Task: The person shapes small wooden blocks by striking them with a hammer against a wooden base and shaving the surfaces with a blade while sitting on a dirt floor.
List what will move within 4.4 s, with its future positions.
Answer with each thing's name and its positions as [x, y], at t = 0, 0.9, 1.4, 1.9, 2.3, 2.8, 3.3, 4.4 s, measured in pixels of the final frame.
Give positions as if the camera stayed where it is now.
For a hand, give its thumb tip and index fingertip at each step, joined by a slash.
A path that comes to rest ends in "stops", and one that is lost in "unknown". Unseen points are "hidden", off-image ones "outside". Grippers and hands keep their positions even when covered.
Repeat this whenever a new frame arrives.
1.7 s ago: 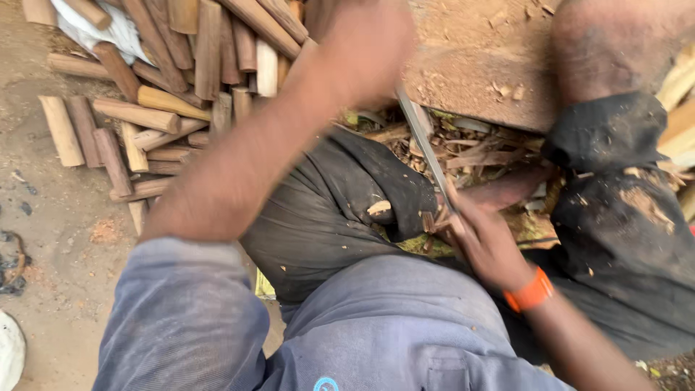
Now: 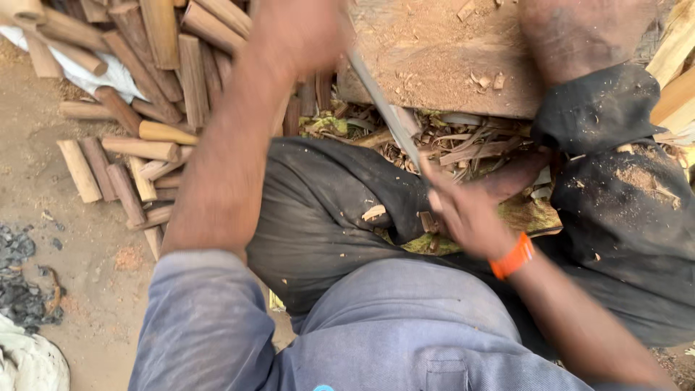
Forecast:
long flat metal file: [386, 112] [376, 95] [378, 98] [371, 104] [383, 90] [376, 83] [370, 80] [391, 118]
right hand: [433, 199]/[426, 162] [431, 195]/[425, 155] [432, 196]/[426, 155] [430, 197]/[422, 163] [437, 172]/[426, 135] [442, 164]/[426, 127] [437, 162]/[419, 126] [445, 203]/[435, 162]

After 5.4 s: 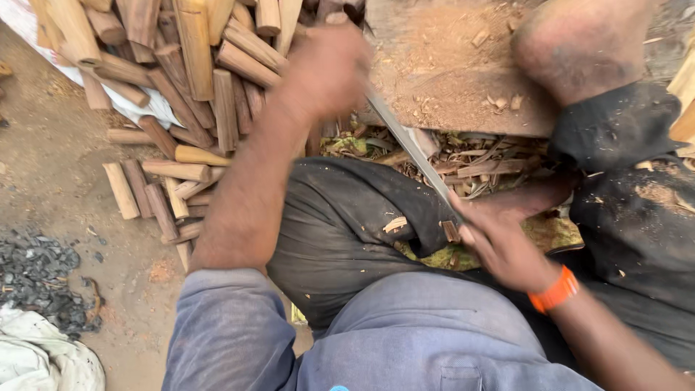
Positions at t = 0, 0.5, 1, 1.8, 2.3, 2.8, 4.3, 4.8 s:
long flat metal file: [408, 147] [404, 147] [399, 141] [374, 95] [367, 92] [367, 96] [370, 117] [367, 116]
left hand: [351, 74]/[356, 75] [352, 77]/[349, 73] [339, 82]/[342, 84] [324, 39]/[316, 32] [317, 35]/[312, 30] [313, 39]/[313, 41] [319, 57]/[313, 55] [319, 58]/[309, 66]
right hand: [457, 231]/[448, 189] [456, 227]/[446, 187] [455, 222]/[443, 182] [443, 178]/[429, 143] [438, 176]/[425, 142] [441, 179]/[426, 141] [444, 193]/[426, 161] [444, 191]/[425, 159]

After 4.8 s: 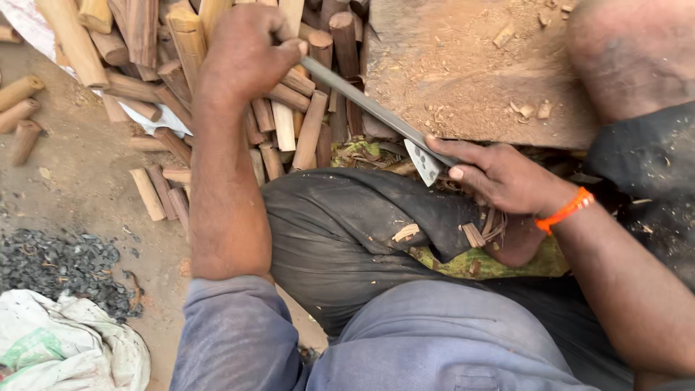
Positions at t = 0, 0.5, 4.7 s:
long flat metal file: [364, 103] [368, 107] [400, 145]
left hand: [305, 45]/[296, 55] [310, 51]/[296, 53] [341, 73]/[336, 73]
right hand: [453, 181]/[433, 145] [455, 189]/[435, 149] [456, 232]/[443, 187]

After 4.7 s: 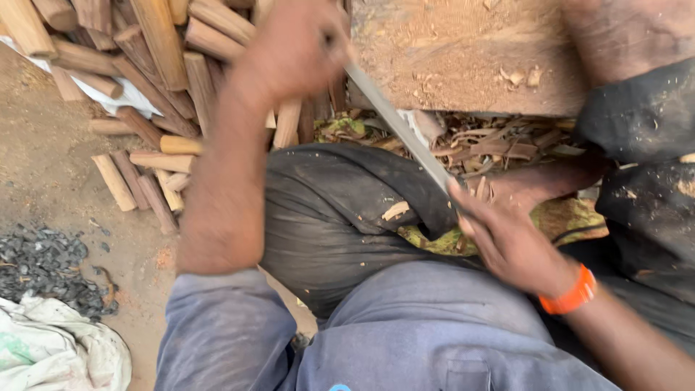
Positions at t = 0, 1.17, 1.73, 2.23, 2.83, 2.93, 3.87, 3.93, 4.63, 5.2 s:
long flat metal file: [399, 126] [369, 56] [359, 65] [362, 65] [398, 106] [418, 128] [416, 147] [423, 142] [383, 68] [382, 58]
left hand: [337, 45]/[331, 45] outside outside outside [330, 27]/[333, 29] [341, 44]/[342, 49] [358, 58]/[356, 55] [362, 53]/[359, 54] outside outside
right hand: [454, 217]/[443, 170] [443, 154]/[429, 105] [444, 163]/[428, 124] [449, 160]/[432, 120] [470, 198]/[455, 152] [482, 212]/[466, 167] [475, 238]/[464, 196] [479, 230]/[468, 187] [457, 173]/[445, 131] [461, 175]/[453, 135]

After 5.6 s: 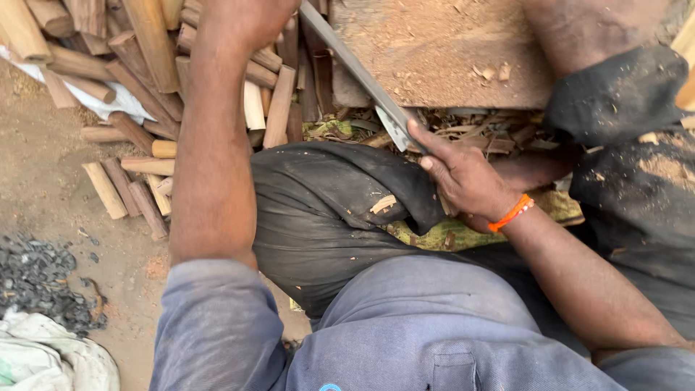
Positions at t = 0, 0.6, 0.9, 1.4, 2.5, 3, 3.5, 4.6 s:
long flat metal file: [356, 70] [352, 91] [353, 68] [349, 54] [343, 67] [328, 54] [339, 58] [367, 106]
right hand: [428, 172]/[415, 135] [429, 188]/[417, 150] [425, 175]/[414, 135] [419, 157]/[407, 114] [431, 162]/[414, 126] [429, 147]/[414, 115] [429, 142]/[411, 106] [442, 189]/[427, 152]

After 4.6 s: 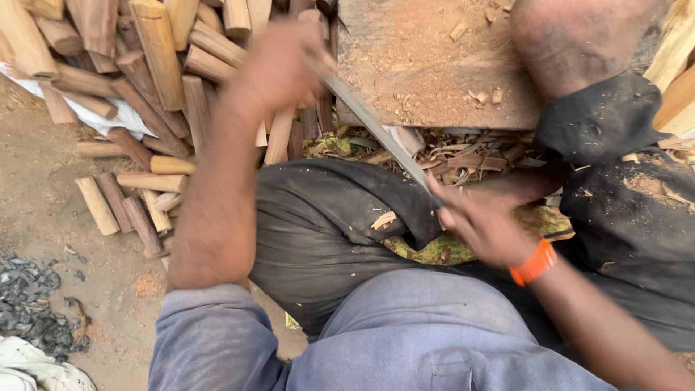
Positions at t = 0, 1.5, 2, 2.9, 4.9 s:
long flat metal file: [376, 129] outside outside [667, 16] [397, 27]
small axe with wooden handle: [400, 144] [400, 144] [362, 39] [202, 208] hidden
left hand: [319, 55]/[320, 53] [201, 79]/[218, 79] [433, 19]/[423, 20] [231, 109]/[288, 118] unknown
right hand: [442, 212]/[429, 177] [582, 151]/[624, 83] [629, 120]/[693, 64] [590, 124]/[642, 72] [444, 88]/[426, 49]

